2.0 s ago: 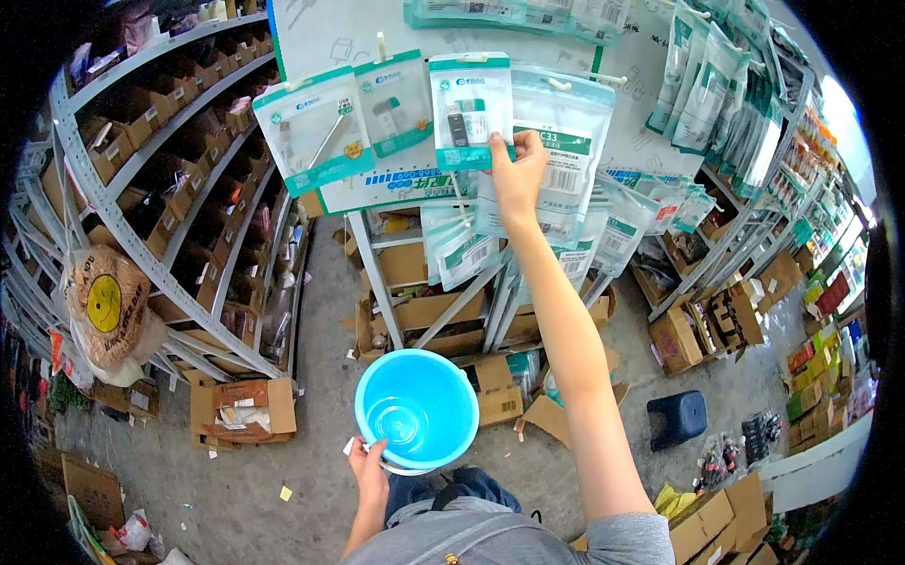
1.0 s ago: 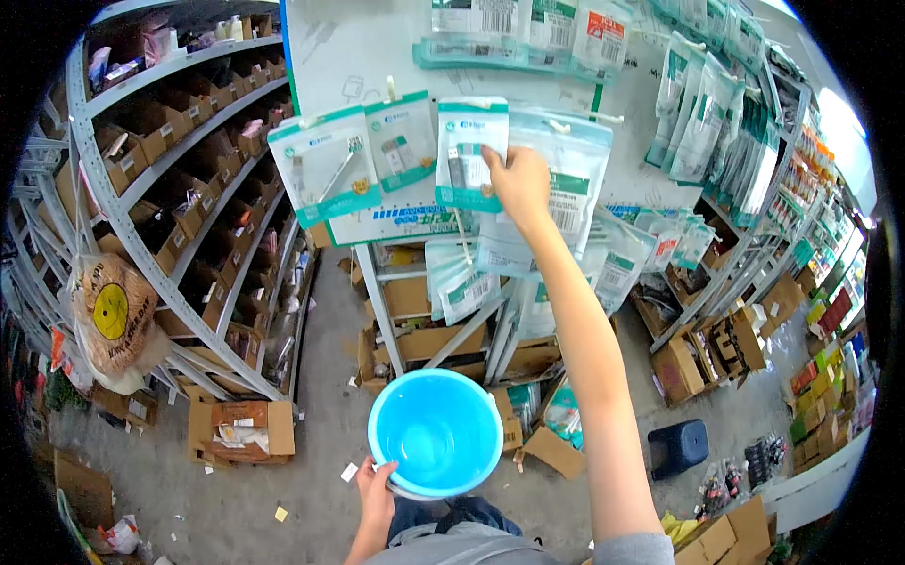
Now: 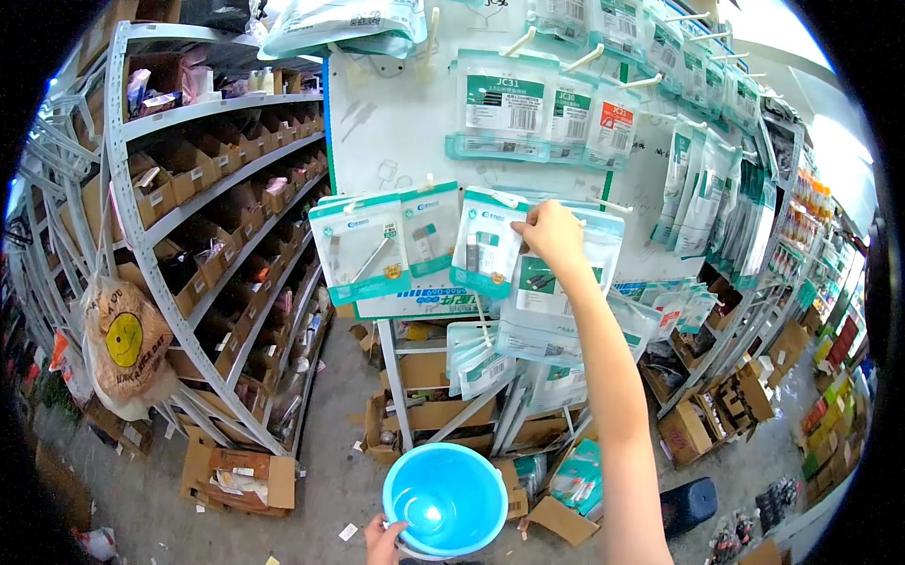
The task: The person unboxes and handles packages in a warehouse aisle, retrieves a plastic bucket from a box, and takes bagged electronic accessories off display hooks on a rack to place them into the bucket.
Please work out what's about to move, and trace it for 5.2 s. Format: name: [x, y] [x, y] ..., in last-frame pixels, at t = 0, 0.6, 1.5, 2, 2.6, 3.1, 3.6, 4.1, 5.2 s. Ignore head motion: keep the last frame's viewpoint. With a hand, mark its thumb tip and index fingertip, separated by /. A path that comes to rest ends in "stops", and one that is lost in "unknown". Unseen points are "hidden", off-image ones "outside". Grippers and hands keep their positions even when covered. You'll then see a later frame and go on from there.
blue plastic bucket: [444, 499] [451, 510] [504, 512] [494, 507] [479, 502] [482, 502] [486, 508] [465, 508] [448, 512]
left hand: [399, 524]/[389, 512] [409, 534]/[404, 529] [463, 535]/[458, 527] [452, 527]/[445, 520] [438, 525]/[432, 518] [453, 535]/[444, 527] [460, 542]/[449, 537] [440, 542]/[430, 536] [417, 538]/[408, 533]
right hand: [517, 228]/[529, 232] [517, 217]/[516, 217] [575, 429]/[581, 436] [595, 451]/[592, 459] [543, 436]/[543, 436] [510, 380]/[528, 351] [485, 359]/[499, 338] [486, 364]/[518, 340] [506, 373]/[513, 370]

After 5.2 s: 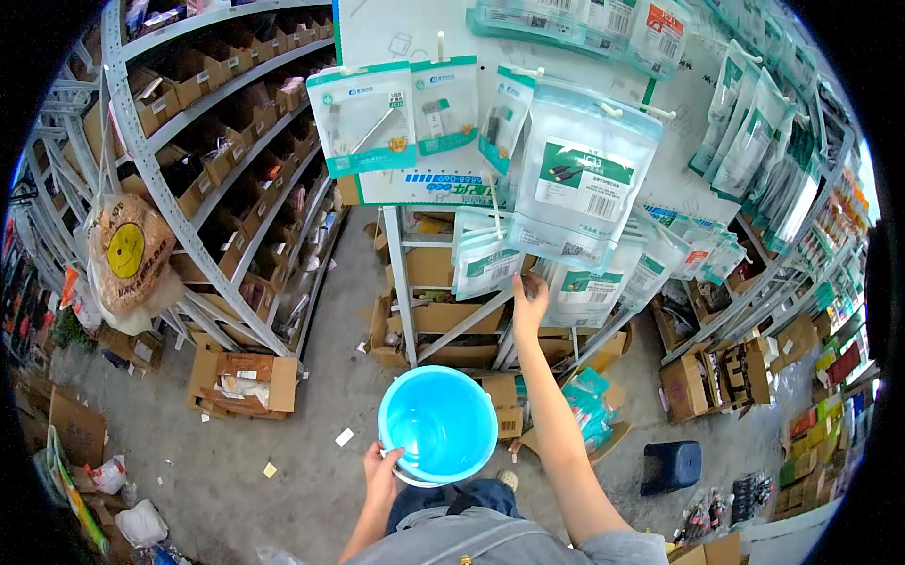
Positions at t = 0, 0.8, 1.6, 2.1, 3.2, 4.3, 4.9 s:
blue plastic bucket: [437, 424] [454, 393] [450, 408] [445, 412] [409, 393] [402, 416] [388, 416]
teal and white JC18 adapter packet: [489, 267] [487, 283] [484, 287] [513, 330] [361, 418] [376, 175] [385, 193]
left hand: [401, 450]/[392, 444] [412, 419]/[406, 414] [409, 432]/[403, 426] [404, 435]/[399, 426] [371, 427]/[368, 417] [367, 441]/[360, 437] [355, 442]/[349, 436]
right hand: [517, 275]/[525, 274] [506, 293]/[499, 285] [504, 294]/[501, 282] [487, 325]/[487, 348] [375, 459]/[390, 450] [388, 154]/[400, 147] [407, 176]/[409, 170]

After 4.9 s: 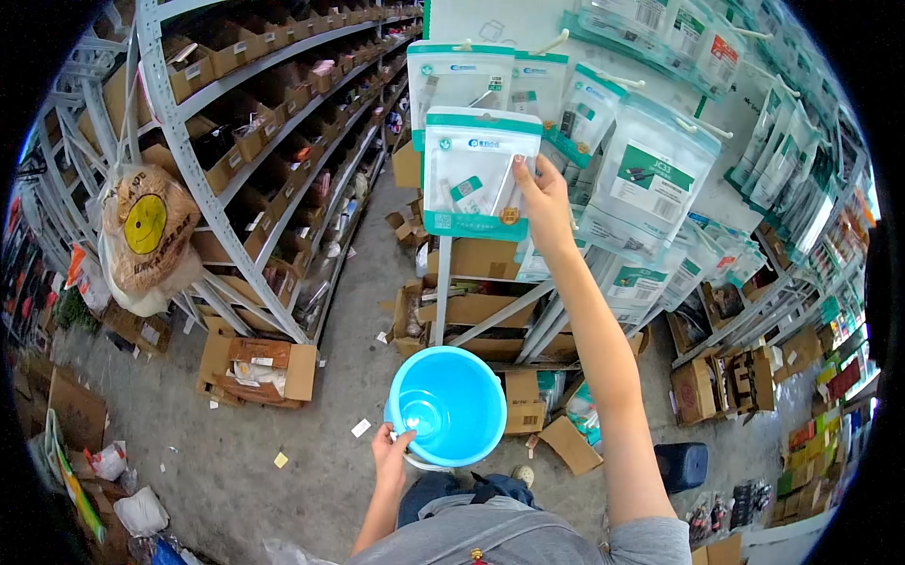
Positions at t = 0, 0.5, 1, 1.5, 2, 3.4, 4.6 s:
teal and white JC18 adapter packet: [479, 174] [475, 187] [467, 203] [460, 172] [457, 145] [463, 112] [462, 101]
right hand: [517, 159]/[508, 154] [536, 169]/[515, 165] [518, 184]/[500, 181] [520, 154]/[497, 153] [504, 107]/[487, 118] [508, 72]/[492, 83] [501, 65]/[494, 78]

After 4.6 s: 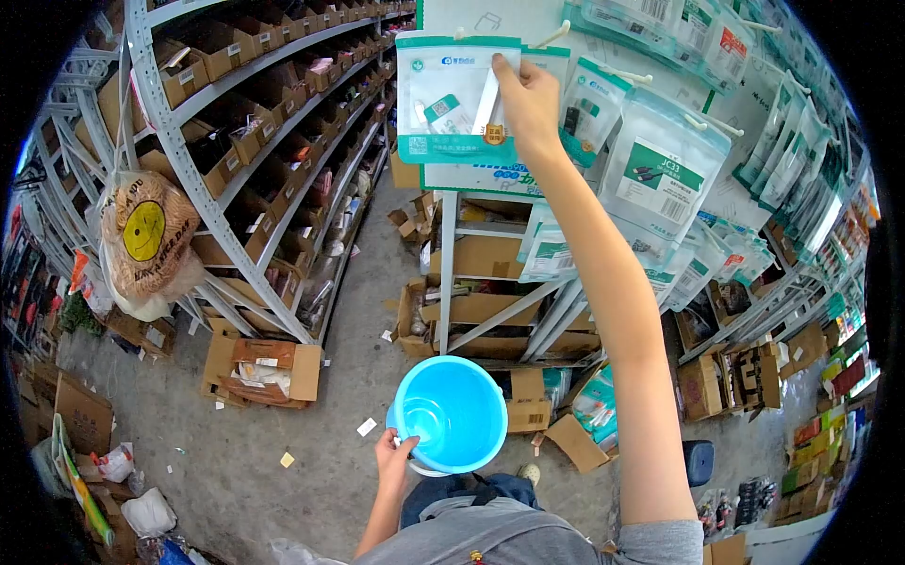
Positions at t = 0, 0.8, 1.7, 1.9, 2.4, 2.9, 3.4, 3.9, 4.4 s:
blue plastic bucket: [450, 414] [450, 415] [472, 427] [475, 427] [484, 423] [466, 415] [472, 390] [476, 398] [457, 407]
teal and white JC15 adapter packet: [549, 253] [549, 253] [568, 273] [569, 288] [520, 329] [474, 368] [430, 419] [437, 418] [484, 214]
left hand: [416, 438]/[407, 435] [417, 438]/[407, 433] [434, 447]/[426, 443] [437, 448]/[429, 442] [448, 442]/[438, 439] [435, 424]/[428, 423] [435, 422]/[423, 409] [434, 421]/[422, 408] [435, 429]/[422, 427]
right hand: [498, 60]/[491, 75] [561, 264]/[555, 261] [583, 262]/[578, 252] [584, 271]/[579, 260] [549, 300]/[531, 303] [507, 334]/[501, 347] [475, 376]/[449, 383] [447, 412]/[452, 392] [514, 213]/[511, 197]

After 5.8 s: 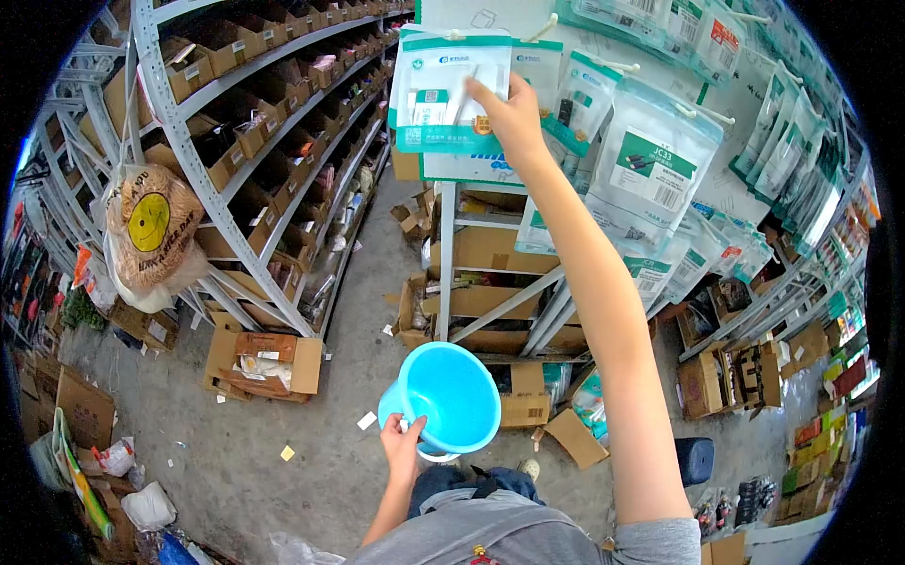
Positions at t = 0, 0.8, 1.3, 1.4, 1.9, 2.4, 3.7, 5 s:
blue plastic bucket: [445, 398] [455, 397] [448, 412] [444, 411] [453, 407] [460, 385] [435, 396] [441, 404]
teal and white JC11 adapter packet: [539, 226] [539, 226] [545, 235] [548, 240] [503, 311] [423, 397] [455, 96] [459, 90]
left hand: [424, 418]/[414, 418] [428, 417]/[419, 413] [421, 430]/[413, 427] [417, 430]/[408, 426] [426, 425]/[418, 422] [419, 407]/[411, 396] [411, 418]/[403, 416] [411, 423]/[403, 421]
right hand: [470, 81]/[469, 77] [566, 259]/[591, 248] [563, 245]/[560, 237] [570, 248]/[562, 243] [518, 310]/[515, 304] [423, 440]/[431, 414] [484, 69]/[482, 70] [481, 58]/[481, 69]

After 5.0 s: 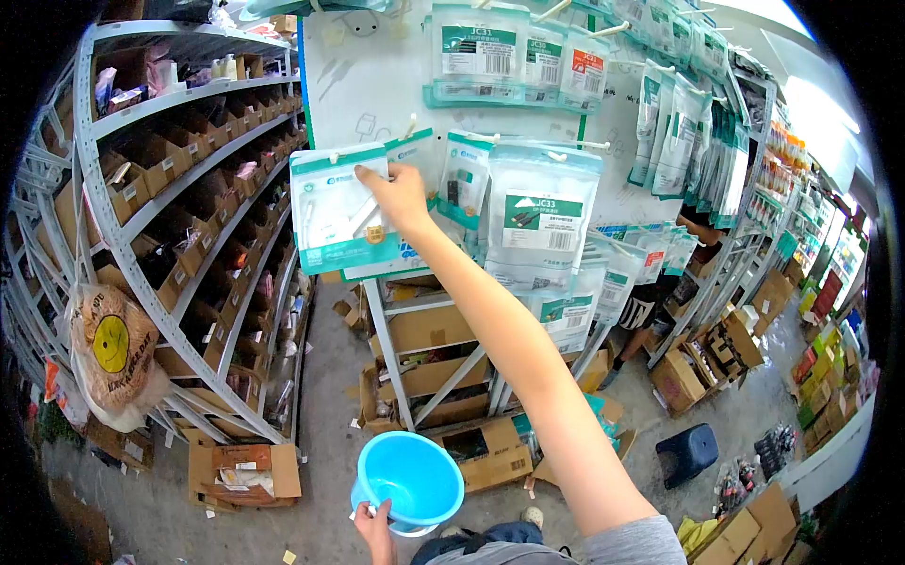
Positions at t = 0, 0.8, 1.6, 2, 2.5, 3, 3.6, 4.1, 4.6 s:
blue plastic bucket: [409, 479] [412, 482] [417, 484] [413, 487] [411, 488] [409, 488] [417, 485] [428, 484] [433, 484]
teal and white JC11 adapter packet: [344, 209] [342, 202] [338, 203] [346, 204] [339, 204] [340, 207] [396, 304] [478, 325] [472, 305]
left hand: [386, 501]/[378, 501] [390, 503]/[383, 502] [394, 507]/[386, 505] [394, 510]/[386, 510] [395, 509]/[387, 509] [393, 509]/[385, 508] [399, 505]/[391, 504] [408, 504]/[400, 503] [414, 503]/[405, 502]
right hand: [360, 170]/[364, 179] [377, 208]/[396, 222] [366, 206]/[373, 204] [372, 196]/[396, 187] [368, 189]/[389, 185] [365, 185]/[380, 184] [429, 272]/[428, 271] [506, 301]/[504, 306] [496, 286]/[497, 292]

